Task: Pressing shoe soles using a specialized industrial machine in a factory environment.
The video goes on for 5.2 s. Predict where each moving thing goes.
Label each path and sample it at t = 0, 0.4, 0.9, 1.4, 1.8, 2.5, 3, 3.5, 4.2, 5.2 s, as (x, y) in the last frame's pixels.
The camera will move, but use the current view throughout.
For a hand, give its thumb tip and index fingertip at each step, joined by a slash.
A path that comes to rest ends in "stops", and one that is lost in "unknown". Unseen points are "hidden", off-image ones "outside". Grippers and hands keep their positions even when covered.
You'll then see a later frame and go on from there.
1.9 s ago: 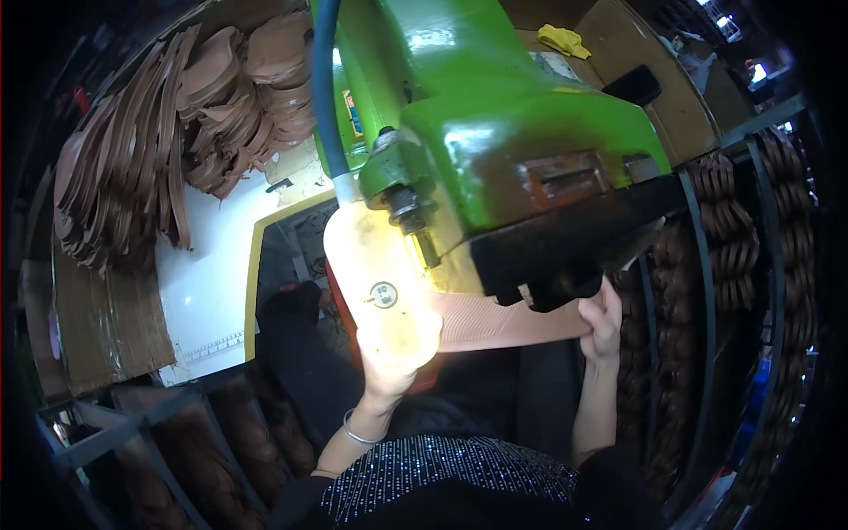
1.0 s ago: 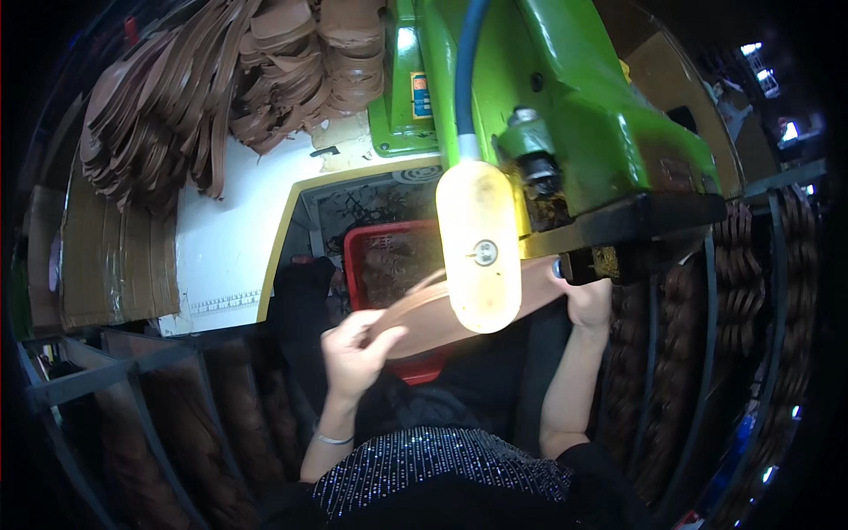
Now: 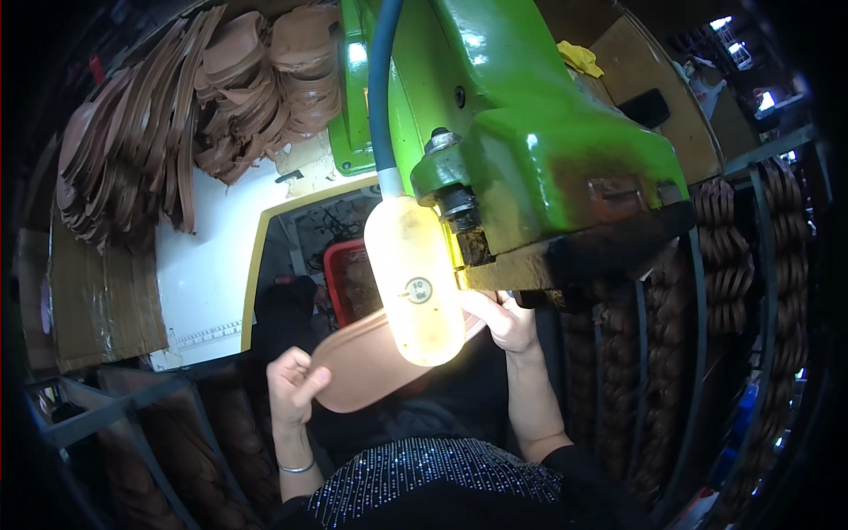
brown shoe sole: (392, 354) (447, 352) (523, 313) (456, 325) (419, 367) (476, 322) (476, 333) (577, 130) (540, 82) hidden
brown shoe sole: hidden hidden hidden hidden hidden hidden hidden hidden (413, 341) (466, 335)
left hand: (326, 370)/(316, 372) (462, 400)/(452, 390) (420, 326)/(411, 304) (400, 313)/(380, 292) (374, 332)/(345, 331) (413, 306)/(402, 284) (300, 261)/(293, 254) (285, 80)/(279, 72) (374, 356)/(368, 329) (469, 291)/(466, 284)
right hand: (466, 302)/(465, 272) (441, 281)/(456, 281) (569, 252)/(571, 241) (494, 290)/(496, 276) (442, 294)/(444, 272) (540, 272)/(535, 269) (545, 291)/(532, 277) (557, 178)/(561, 176) (449, 352)/(454, 336) (463, 404)/(462, 372)

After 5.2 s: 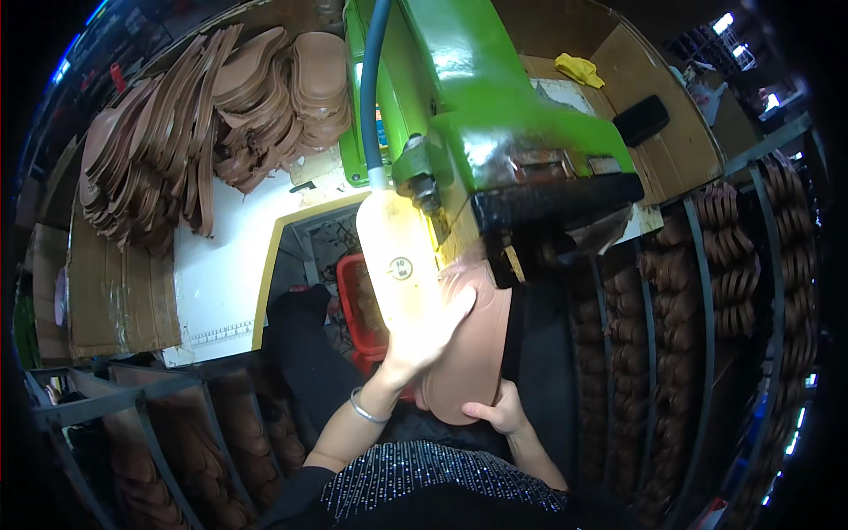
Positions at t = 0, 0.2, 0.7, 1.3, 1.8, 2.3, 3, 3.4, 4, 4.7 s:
brown shoe sole: (468, 338) (477, 345) (503, 315) (479, 306) (494, 311) (389, 341) (479, 343) (494, 326) (383, 342) (472, 350)
left hand: (467, 293)/(465, 287) (456, 318)/(449, 293) (455, 312)/(454, 294) (400, 334)/(394, 307) (417, 312)/(416, 296) (315, 344)/(317, 335) (460, 306)/(457, 286) (429, 324)/(419, 293) (319, 348)/(316, 338) (461, 312)/(461, 297)
right hand: (466, 407)/(466, 377) (510, 401)/(513, 376) (588, 253)/(586, 229) (584, 248)/(564, 218) (592, 241)/(572, 222) (482, 290)/(482, 265) (465, 402)/(469, 371) (568, 330)/(571, 305) (468, 298)/(473, 264) (476, 407)/(476, 381)

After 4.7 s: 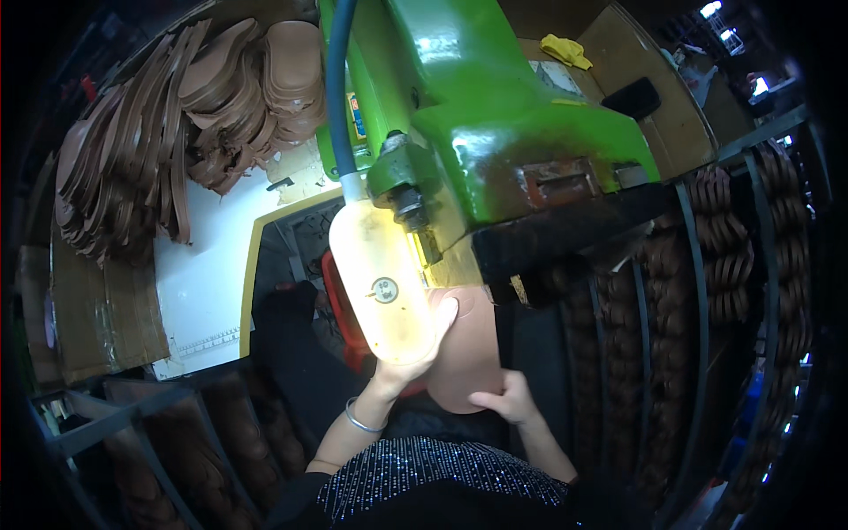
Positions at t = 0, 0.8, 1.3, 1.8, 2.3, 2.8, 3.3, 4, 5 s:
brown shoe sole: (464, 344) (462, 300) (467, 305) (485, 291) (553, 111) hidden hidden hidden (516, 78)
brown shoe sole: hidden hidden hidden hidden hidden (135, 105) (135, 105) (83, 191) (476, 336)
left hand: (451, 309)/(451, 293) (401, 319)/(392, 301) (396, 322)/(396, 300) (400, 308)/(399, 287) (422, 460)/(423, 454) unknown
right hand: (470, 401)/(470, 374) (553, 264)/(556, 249) (550, 238)/(555, 227) (516, 257)/(543, 233) (526, 115)/(527, 110) (516, 123)/(533, 118) (504, 152)/(515, 144) (487, 229)/(491, 223) (495, 385)/(498, 349)

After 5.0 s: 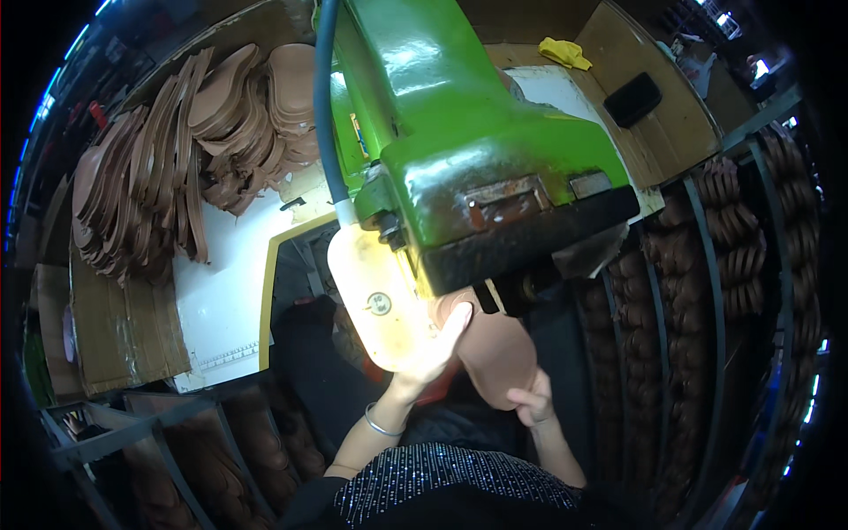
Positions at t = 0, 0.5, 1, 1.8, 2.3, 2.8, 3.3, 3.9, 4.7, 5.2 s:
brown shoe sole: (488, 344) (494, 359) (496, 359) (398, 351) (449, 339) (494, 339) (475, 326) (473, 359) (460, 330) (502, 320)
left hand: (473, 306)/(468, 304) (448, 333)/(441, 316) (436, 327)/(433, 321) (342, 367)/(343, 351) (430, 322)/(426, 300) (438, 327)/(426, 303) (399, 318)/(403, 315) (433, 311)/(438, 301) (376, 322)/(367, 309) (455, 305)/(453, 287)
right hand: (510, 393)/(512, 357) (517, 370)/(519, 333) (551, 372)/(556, 345) (503, 295)/(503, 268) (446, 309)/(458, 273) (576, 328)/(576, 312) (525, 307)/(521, 294) (499, 412)/(493, 393) (553, 243)/(548, 220) (613, 239)/(612, 210)

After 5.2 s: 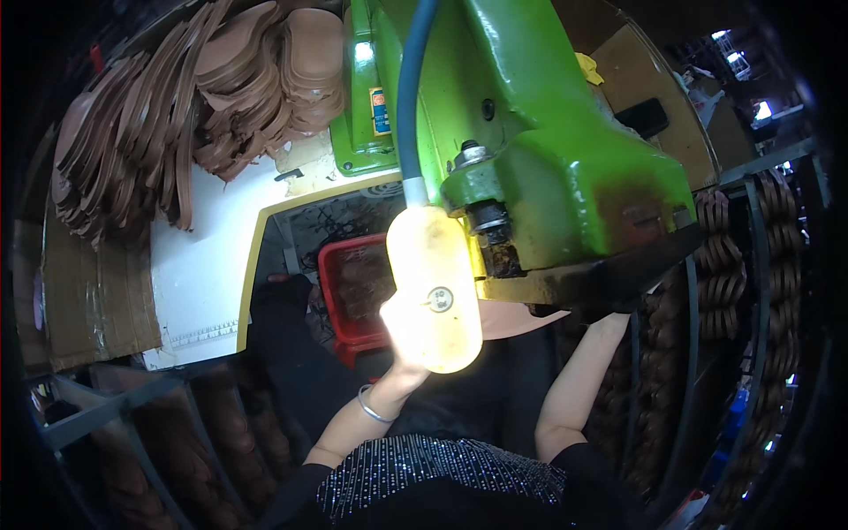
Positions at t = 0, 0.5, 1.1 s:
brown shoe sole: (501, 318) (425, 330) (479, 313)
left hand: (458, 299)/(456, 281) (384, 325)/(368, 314) (431, 300)/(413, 273)
right hand: (614, 252)/(616, 224) (535, 252)/(539, 231) (542, 259)/(547, 237)

